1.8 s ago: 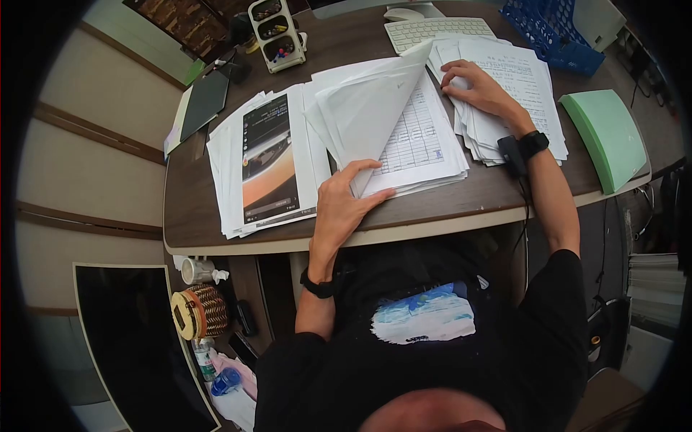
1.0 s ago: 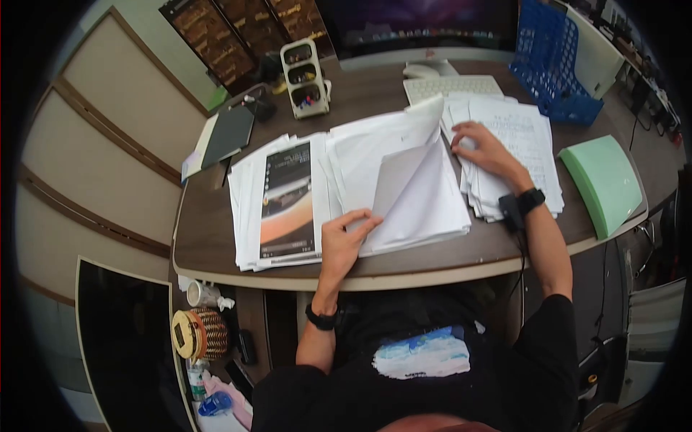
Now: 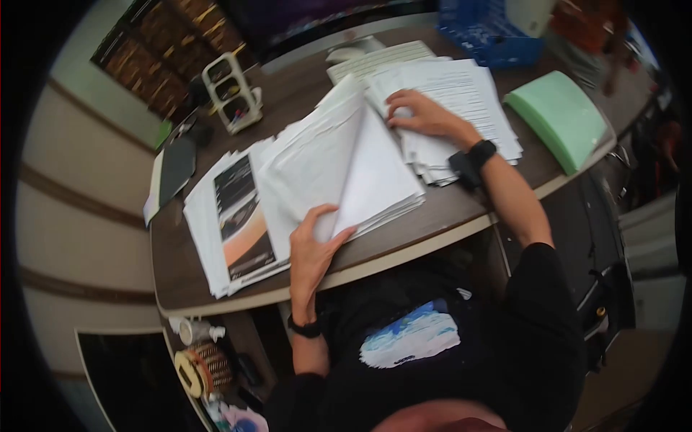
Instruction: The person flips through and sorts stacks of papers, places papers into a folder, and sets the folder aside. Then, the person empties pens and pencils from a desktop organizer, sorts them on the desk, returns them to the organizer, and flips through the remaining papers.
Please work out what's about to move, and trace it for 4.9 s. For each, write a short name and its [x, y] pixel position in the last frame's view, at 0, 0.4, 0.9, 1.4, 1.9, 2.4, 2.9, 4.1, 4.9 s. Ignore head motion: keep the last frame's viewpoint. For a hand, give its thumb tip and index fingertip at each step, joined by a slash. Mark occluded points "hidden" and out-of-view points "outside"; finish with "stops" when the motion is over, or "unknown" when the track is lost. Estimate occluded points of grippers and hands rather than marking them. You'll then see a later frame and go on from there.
stack of white paper sheets: [337, 167] [335, 168] [329, 169] [326, 170] [334, 163] [338, 169] [336, 167] [330, 172] [317, 169]
left hand: [352, 228]/[333, 209] [335, 219]/[327, 210] [312, 208]/[312, 205] [310, 210]/[300, 202] [355, 226]/[338, 205] [326, 211]/[317, 206] [326, 222]/[324, 205] [325, 215]/[322, 205] [302, 208]/[301, 204]

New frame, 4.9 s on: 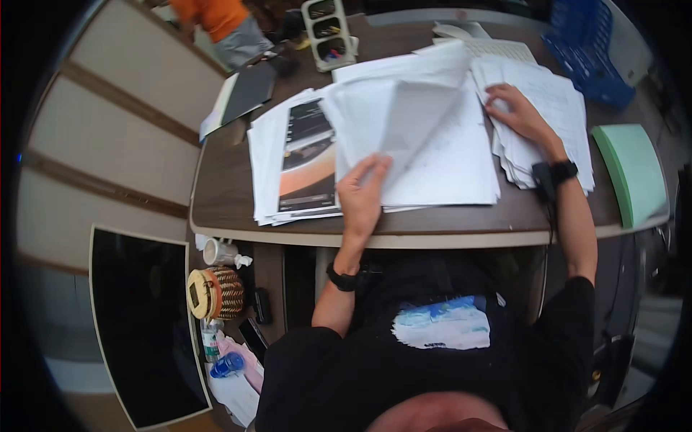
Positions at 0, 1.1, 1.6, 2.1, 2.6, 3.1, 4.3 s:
stack of white paper sheets: [411, 127] [431, 136] [427, 131] [435, 139] [435, 138] [429, 134] [426, 132]
left hand: [385, 161]/[383, 157] [414, 184]/[413, 178] [388, 158]/[375, 149] [435, 212]/[418, 170] [426, 197]/[414, 166] [413, 193]/[414, 170] [405, 173]/[397, 164]

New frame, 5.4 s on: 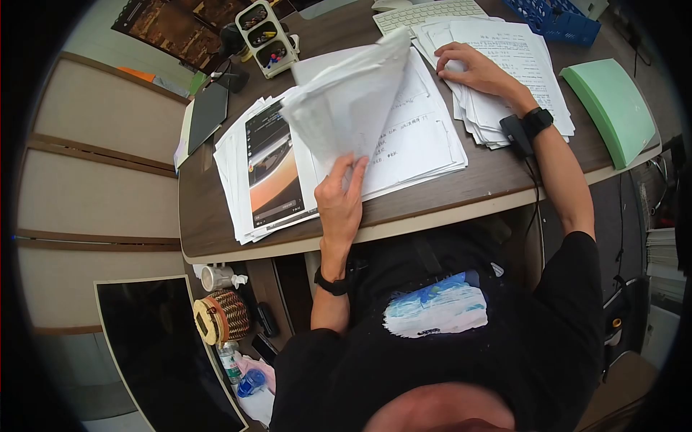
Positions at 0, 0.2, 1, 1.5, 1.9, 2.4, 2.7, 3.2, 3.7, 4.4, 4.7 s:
left hand: [363, 163]/[355, 159] [356, 158]/[349, 160] [396, 185]/[369, 156] [394, 183]/[368, 155] [374, 170]/[367, 162] [351, 158]/[343, 155] [387, 174]/[371, 154] [394, 181]/[370, 154] [365, 163]/[357, 154] [355, 158]/[348, 158] [353, 157]/[338, 145]

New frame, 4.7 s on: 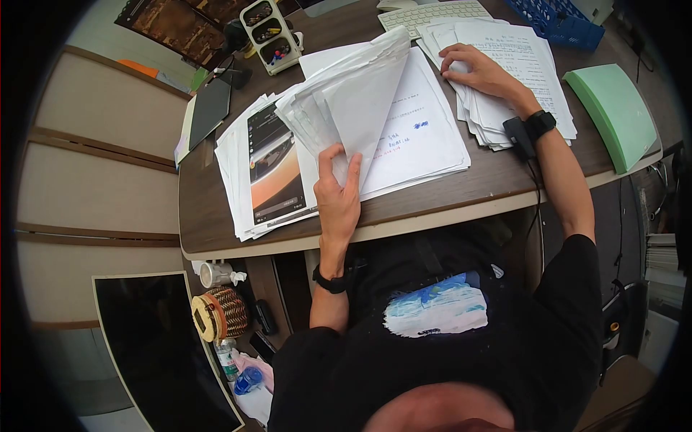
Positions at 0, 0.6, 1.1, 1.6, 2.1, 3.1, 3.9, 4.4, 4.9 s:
left hand: [357, 155]/[341, 144] [398, 187]/[370, 153] [391, 184]/[370, 153] [393, 183]/[370, 151] [392, 182]/[369, 152] [391, 178]/[369, 150] [389, 181]/[368, 151] [389, 182]/[367, 151] [374, 167]/[359, 150]

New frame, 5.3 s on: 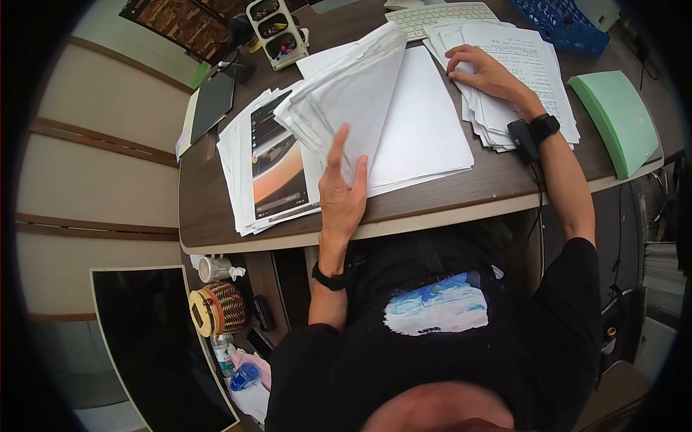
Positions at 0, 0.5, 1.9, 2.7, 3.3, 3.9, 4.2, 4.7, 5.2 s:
left hand: [365, 154]/[349, 129] [399, 181]/[380, 152] [356, 152]/[349, 160] [400, 185]/[375, 155] [379, 164]/[370, 153] [371, 159]/[363, 153] [368, 158]/[360, 154] [358, 157]/[346, 148] [356, 157]/[335, 127]

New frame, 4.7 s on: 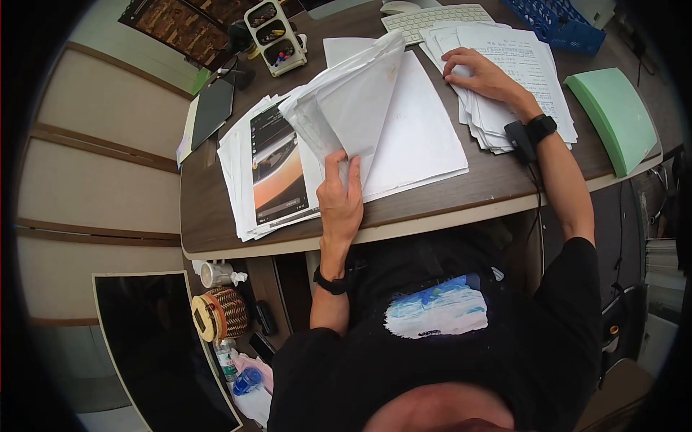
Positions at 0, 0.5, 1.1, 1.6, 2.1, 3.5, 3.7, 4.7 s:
stack of white paper sheets: [375, 117] [375, 117] [382, 116] [370, 114] [354, 111] [345, 109] [349, 111] [387, 119]
left hand: [356, 162]/[345, 154] [354, 163]/[333, 133] [397, 187]/[371, 155] [386, 177]/[361, 150] [350, 164]/[334, 147] [338, 161]/[326, 146] [340, 162]/[330, 146] [402, 190]/[377, 157]

